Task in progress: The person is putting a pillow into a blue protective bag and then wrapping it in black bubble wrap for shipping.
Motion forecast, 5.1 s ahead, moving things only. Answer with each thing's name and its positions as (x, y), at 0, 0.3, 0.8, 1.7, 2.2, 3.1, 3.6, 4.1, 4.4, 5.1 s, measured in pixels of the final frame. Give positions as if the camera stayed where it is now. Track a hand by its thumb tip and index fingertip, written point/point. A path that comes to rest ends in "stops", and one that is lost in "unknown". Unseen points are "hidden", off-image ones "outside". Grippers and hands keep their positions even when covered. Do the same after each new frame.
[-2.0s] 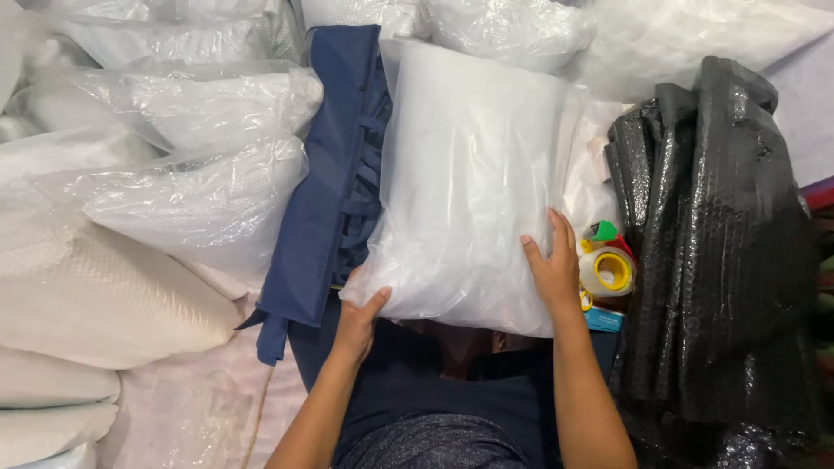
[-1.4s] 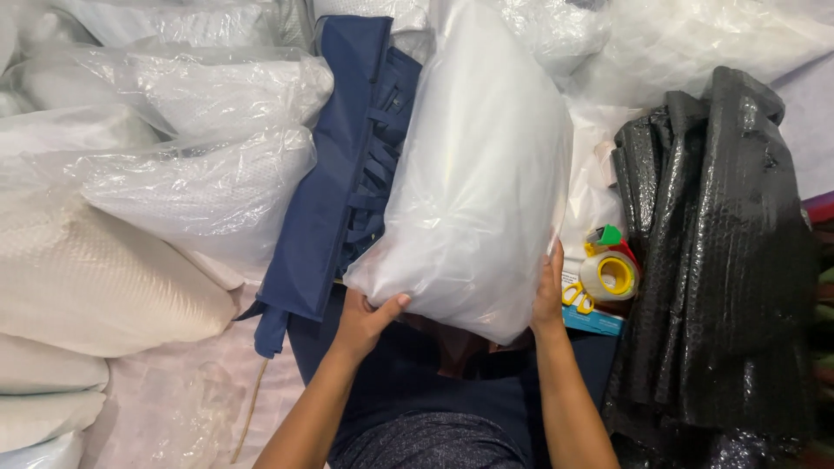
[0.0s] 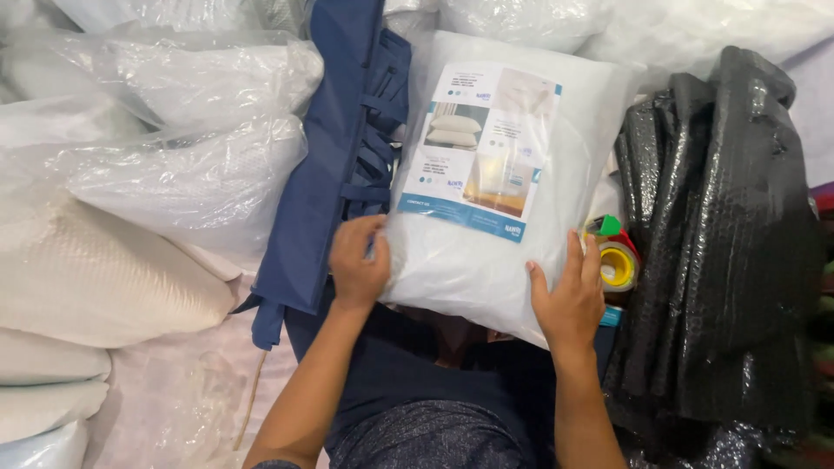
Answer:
white pillow in clear plastic with label: (495, 185) (497, 188) (493, 188) (522, 206) stops
blue zip bag with clear window: (319, 156) (325, 156) (276, 162) (327, 198) (346, 106) (319, 148) (316, 135) (314, 125) (316, 124) (318, 133)
left hand: (381, 233)/(386, 217) (320, 243)/(316, 244) (169, 156)/(171, 159) (250, 310)/(255, 312) (176, 165)/(118, 141) (333, 203)/(333, 173) (513, 105)/(525, 86) (503, 127)/(523, 93) (498, 123)/(532, 92) (524, 121)/(519, 118)
right hand: (528, 265)/(572, 232) (518, 259)/(542, 234) (435, 258)/(440, 237) (340, 91)/(342, 86) (549, 30)/outside (471, 271)/(459, 303) (554, 122)/(552, 114) (530, 101)/(533, 100) (543, 102)/(545, 103) (544, 108)/(553, 98)

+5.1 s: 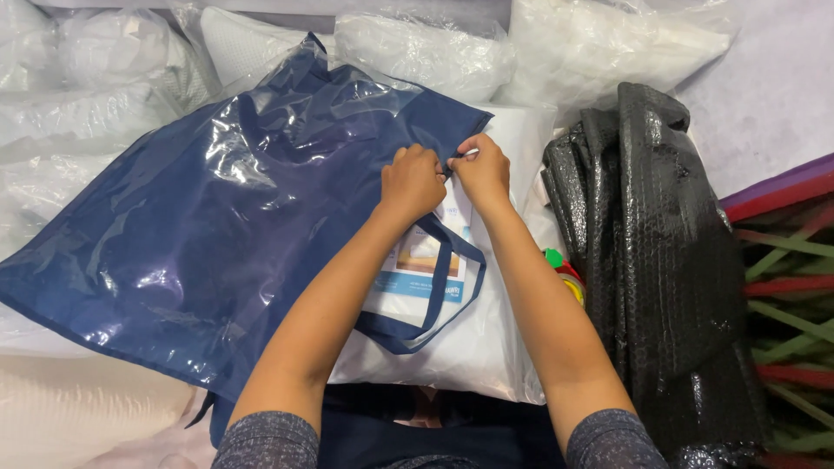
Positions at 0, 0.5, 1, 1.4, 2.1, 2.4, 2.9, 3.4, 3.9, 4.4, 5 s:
white pillow in clear plastic with label: (443, 258) (443, 258) (443, 258) (443, 258) (455, 261) (441, 259) (423, 282) (607, 314) (685, 353) (534, 340) (513, 344)
blue zip bag with clear window: (235, 221) (258, 217) (278, 230) (293, 228) (289, 217) (277, 207) (254, 229) (266, 235) (285, 232) (325, 221) (360, 227)
left hand: (438, 180)/(434, 178) (384, 247)/(382, 248) (315, 411)/(312, 412) (272, 456)/(277, 458) (367, 276)/(361, 260) (248, 249)/(246, 242) (296, 266)/(289, 260) (350, 257)/(350, 247) (392, 218)/(384, 214) (409, 135)/(402, 152) (419, 310)/(374, 254)
right hand: (456, 165)/(462, 155) (480, 158)/(479, 153) (484, 162)/(481, 156) (483, 157)/(483, 152) (503, 199)/(529, 216) (501, 198)/(520, 214) (480, 223)/(488, 221) (633, 293)/(649, 296) (748, 404)/(775, 380) (590, 319)/(593, 308) (554, 321)/(594, 295)

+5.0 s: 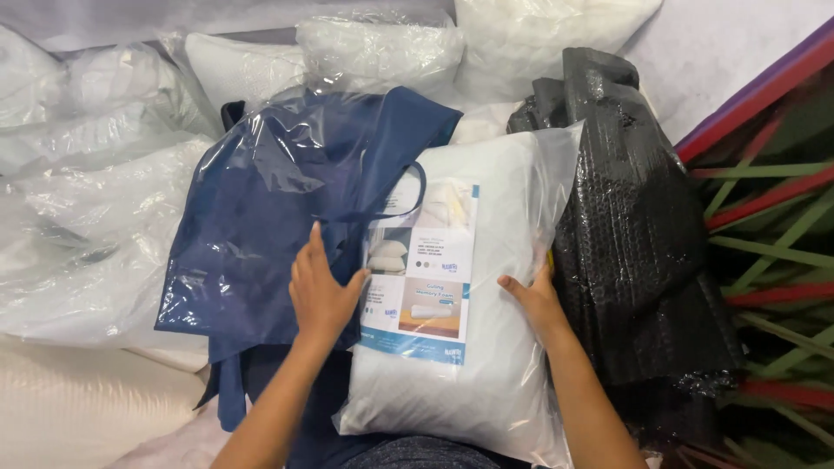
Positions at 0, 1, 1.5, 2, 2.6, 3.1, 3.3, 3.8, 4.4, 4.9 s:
white pillow in clear plastic with label: (456, 293) (433, 298) (395, 327) (400, 311) (398, 329) (378, 304) (371, 293) (373, 277) (386, 289) (392, 309)
blue zip bag with clear window: (293, 202) (251, 237) (211, 240) (245, 244) (269, 219) (278, 229) (271, 236) (280, 227) (302, 222) (288, 234)
left hand: (363, 273)/(313, 226) (284, 377)/(277, 368) (171, 382)/(167, 411) (253, 370)/(172, 358) (375, 180)/(382, 176) (342, 249)/(343, 227) (247, 324)/(215, 306) (248, 354)/(248, 347) (253, 349)/(263, 350) (205, 323)/(224, 317)
right hand: (490, 266)/(536, 240) (503, 251)/(489, 245) (447, 277)/(440, 263) (465, 278)/(458, 263) (443, 292)/(442, 263) (427, 267)/(426, 254) (429, 251)/(426, 253) (430, 245)/(439, 242) (421, 293)/(463, 258) (441, 316)/(461, 289)

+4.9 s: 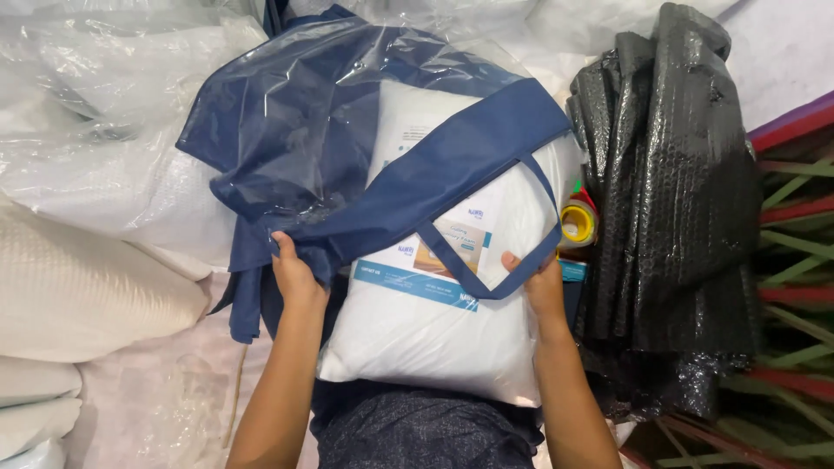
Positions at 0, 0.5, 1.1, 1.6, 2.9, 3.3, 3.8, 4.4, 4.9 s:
white pillow in clear plastic with label: (450, 245) (455, 219) (454, 195) (448, 155) (388, 154) (350, 127) (360, 132) (356, 132) (375, 133)
blue zip bag with clear window: (365, 143) (367, 140) (371, 136) (365, 116) (366, 148) (357, 151) (360, 159) (363, 152) (383, 150)
left hand: (272, 216)/(282, 217) (312, 259)/(297, 238) (332, 255)/(325, 248) (348, 256)/(340, 256) (350, 302)/(329, 269) (343, 315)/(333, 279) (298, 323)/(299, 289) (476, 204)/(481, 159) (494, 220)/(503, 216)
right hand: (500, 260)/(521, 239) (514, 230)/(545, 214) (370, 325)/(359, 300) (368, 227)/(363, 223) (420, 255)/(430, 249) (389, 240)/(394, 227) (411, 218)/(411, 205) (452, 225)/(458, 215) (461, 228)/(464, 215)

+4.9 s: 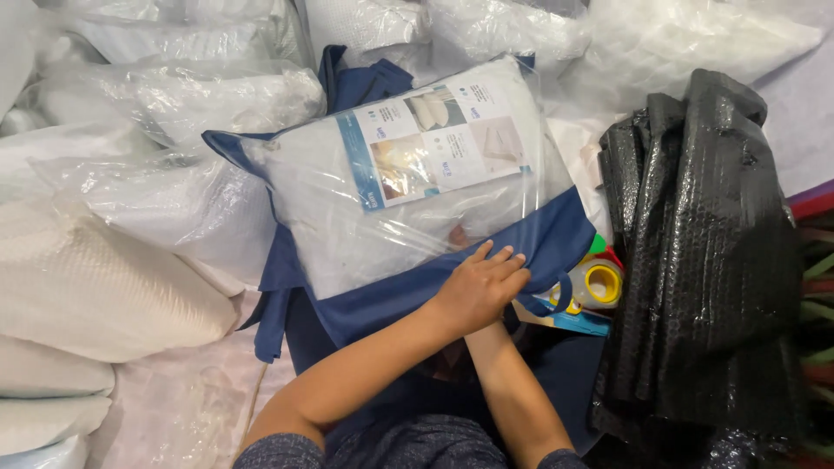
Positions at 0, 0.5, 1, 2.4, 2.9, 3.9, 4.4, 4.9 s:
white pillow in clear plastic with label: (410, 176) (398, 177) (397, 174) (379, 165) (400, 171) (415, 164) (401, 160) (411, 171)
blue zip bag with clear window: (417, 195) (398, 203) (399, 198) (375, 188) (394, 198) (410, 185) (400, 188) (406, 191)
left hand: (520, 276)/(529, 272) (327, 279)/(260, 258) (340, 304)/(299, 281) (253, 258)/(235, 246) (278, 283)/(257, 260) (317, 231)/(261, 186) (331, 301)/(334, 297) (270, 283)/(286, 264)
right hand: (486, 273)/(489, 260) (440, 266)/(446, 253) (461, 316)/(465, 305) (528, 268)/(543, 254) (556, 283)/(560, 283) (514, 272)/(545, 236) (510, 287)/(520, 280) (512, 270)/(519, 261)

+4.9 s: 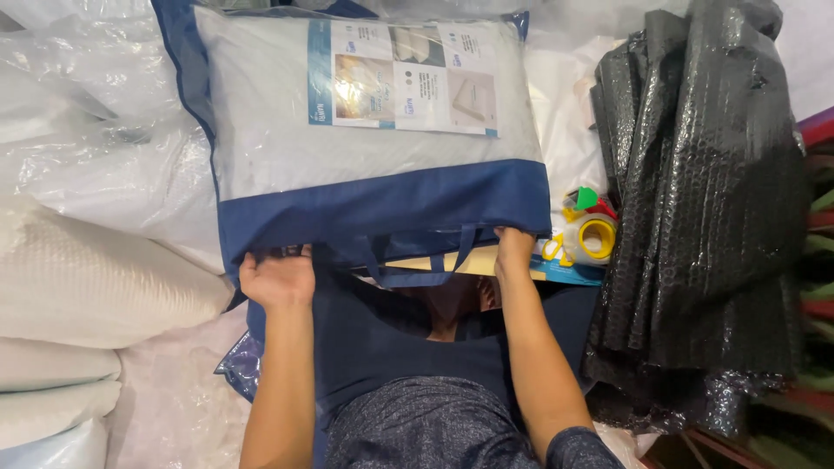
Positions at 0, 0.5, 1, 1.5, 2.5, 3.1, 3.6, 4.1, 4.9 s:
left hand: (241, 250)/(259, 231) (216, 242)/(241, 221) (211, 262)/(238, 252) (211, 248)/(249, 230) (277, 254)/(279, 250) (231, 239)/(253, 230) (235, 239)/(258, 247) (242, 267)/(262, 243) (328, 277)/(320, 258)
right hand: (497, 216)/(505, 206) (516, 207)/(516, 194) (532, 212)/(529, 202) (541, 207)/(532, 196) (552, 211)/(540, 195) (551, 212)/(539, 191) (550, 216)/(538, 189) (549, 211)/(537, 189) (543, 214)/(536, 210)

